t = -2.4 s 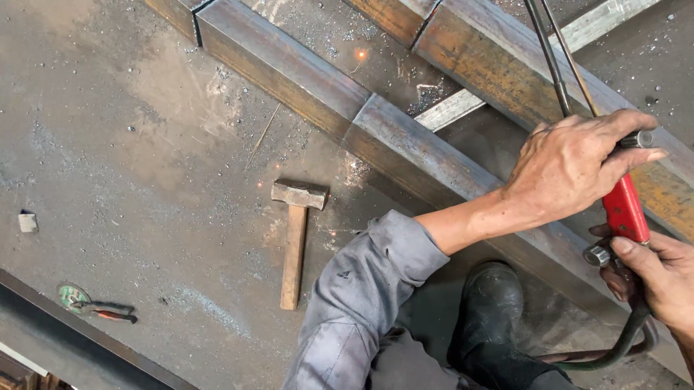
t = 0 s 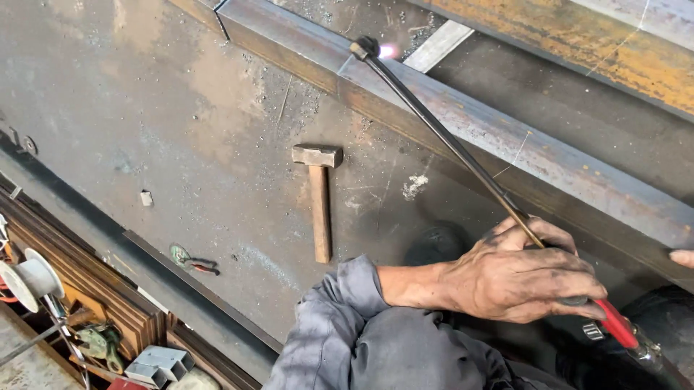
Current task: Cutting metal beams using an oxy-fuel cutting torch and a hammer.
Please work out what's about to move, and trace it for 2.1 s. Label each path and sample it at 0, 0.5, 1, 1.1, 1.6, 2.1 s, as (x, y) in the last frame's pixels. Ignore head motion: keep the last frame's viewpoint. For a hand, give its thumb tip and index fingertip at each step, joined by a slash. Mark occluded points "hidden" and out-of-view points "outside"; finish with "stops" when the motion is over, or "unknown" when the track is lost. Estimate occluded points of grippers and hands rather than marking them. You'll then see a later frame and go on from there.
oxy-fuel cutting torch with red handle: (603, 311) (610, 313) (585, 304) (587, 305) (547, 238) (571, 255)
gray steel beam: (542, 179) (540, 170) (538, 164) (532, 155) (552, 131) (578, 144)
red and green gas hoses: hidden hidden (642, 351) (652, 352) outside outside
left hand: (567, 315)/(601, 291) (563, 313)/(599, 289) (551, 312)/(578, 290) (548, 308)/(573, 292) (544, 271)/(540, 248) (556, 266)/(559, 244)

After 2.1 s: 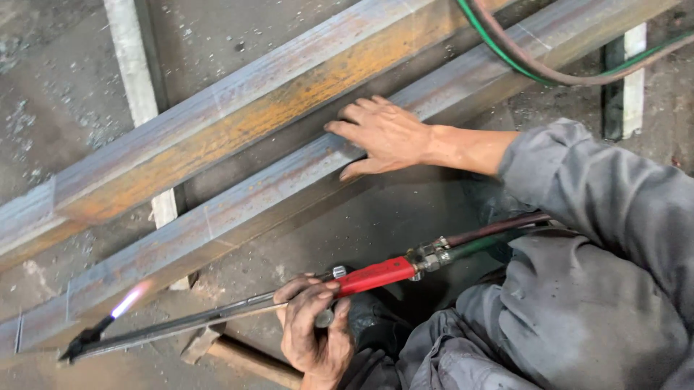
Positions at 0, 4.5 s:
oxy-fuel cutting torch with red handle: (347, 284) (418, 121)
hammer with wooden handle: (245, 358) (185, 265)
gray steel beam: (325, 168) (372, 182)
red and green gas hoses: (504, 232) (558, 230)
left hand: (348, 298)/(326, 292) (232, 265)/(192, 269)
right hand: (348, 181)/(332, 125) (480, 181)/(457, 180)

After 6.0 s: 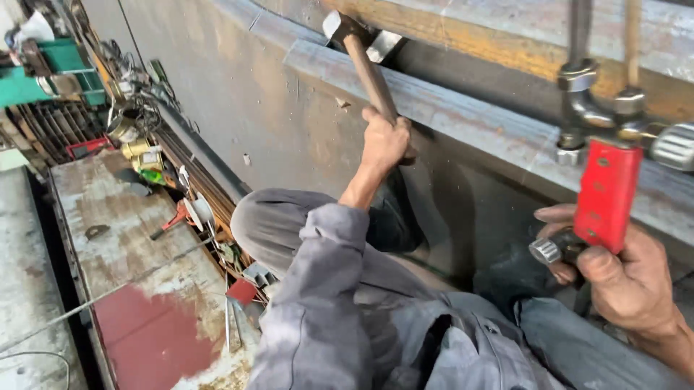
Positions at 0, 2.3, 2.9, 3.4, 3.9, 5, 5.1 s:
oxy-fuel cutting torch with red handle: (613, 163) (626, 120) (636, 127) outside outside (442, 122) (431, 130)
hammer with wooden handle: (370, 78) (423, 188) (344, 43) (463, 9) outside (337, 91) (337, 91)
red and green gas hoses: hidden hidden (598, 270) (616, 256) (615, 256) hidden hidden
left hand: (399, 123)/(373, 119) (459, 207)/(458, 209) (374, 78)/(375, 94) (465, 59)/(462, 72) (410, 53)/(404, 66) (394, 60)/(402, 63) (397, 70)/(397, 73)
right hand: (590, 257)/(550, 216) (604, 208)/(579, 182) (600, 213)/(576, 190) (633, 205)/(603, 177) (643, 206)/(608, 181) (475, 182)/(483, 161) (505, 156)/(523, 112)

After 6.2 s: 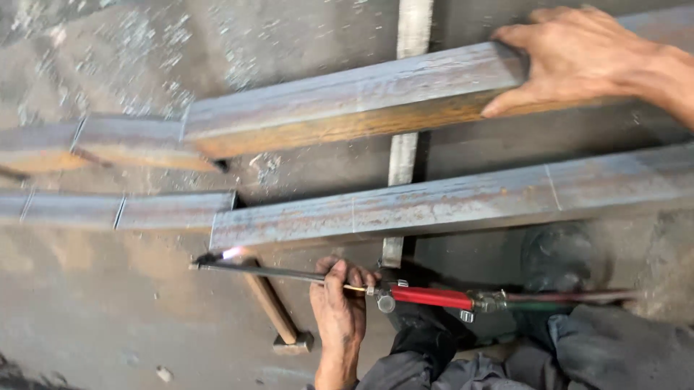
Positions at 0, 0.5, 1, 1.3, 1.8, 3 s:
oxy-fuel cutting torch with red handle: (402, 294) (410, 299) (412, 294) (408, 287) (392, 310) (389, 301)
gray steel beam: (520, 195) (520, 195) (520, 195) (473, 171) (474, 137) (491, 166)
rusty orange steel beam: (488, 78) (493, 50) (457, 45) hidden hidden (434, 76)
red and green gas hoses: (569, 300) (574, 306) (588, 305) (578, 315) (527, 351) (563, 320)
left hand: (344, 261)/(346, 261) (349, 266)/(349, 264) (344, 258)/(346, 260) (340, 252)/(339, 251) (326, 276)/(328, 274) (331, 274)/(333, 276)
right hand: (504, 116)/(520, 29) (556, 79)/(571, 29) (490, 143)/(516, 52) (471, 217)/(476, 144) (520, 189)/(524, 126) (551, 253)/(591, 204)

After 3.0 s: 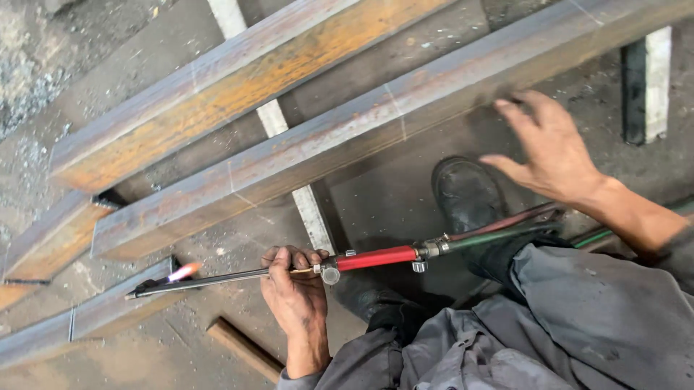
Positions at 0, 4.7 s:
oxy-fuel cutting torch with red handle: (347, 263) (396, 111)
left hand: (281, 251)/(285, 253) (430, 254)/(322, 235)
right hand: (485, 171)/(495, 110) (512, 162)/(532, 144)

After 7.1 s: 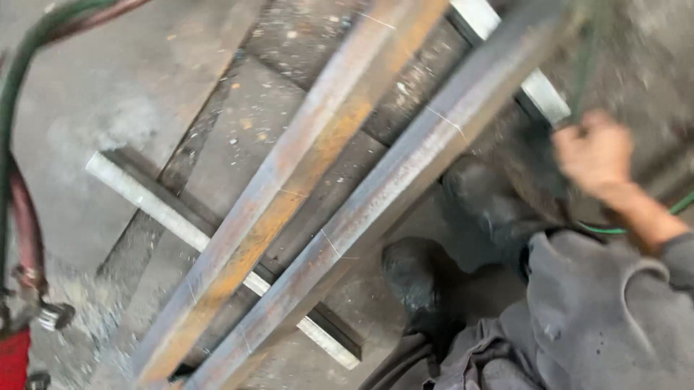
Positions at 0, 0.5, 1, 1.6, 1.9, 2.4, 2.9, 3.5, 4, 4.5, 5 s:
oxy-fuel cutting torch with red handle: hidden outside outside outside outside outside (336, 299) (341, 294) stops
red and green gas hoses: (27, 65) (157, 81) (257, 149) outside (347, 351) (336, 316) hidden hidden hidden hidden hidden

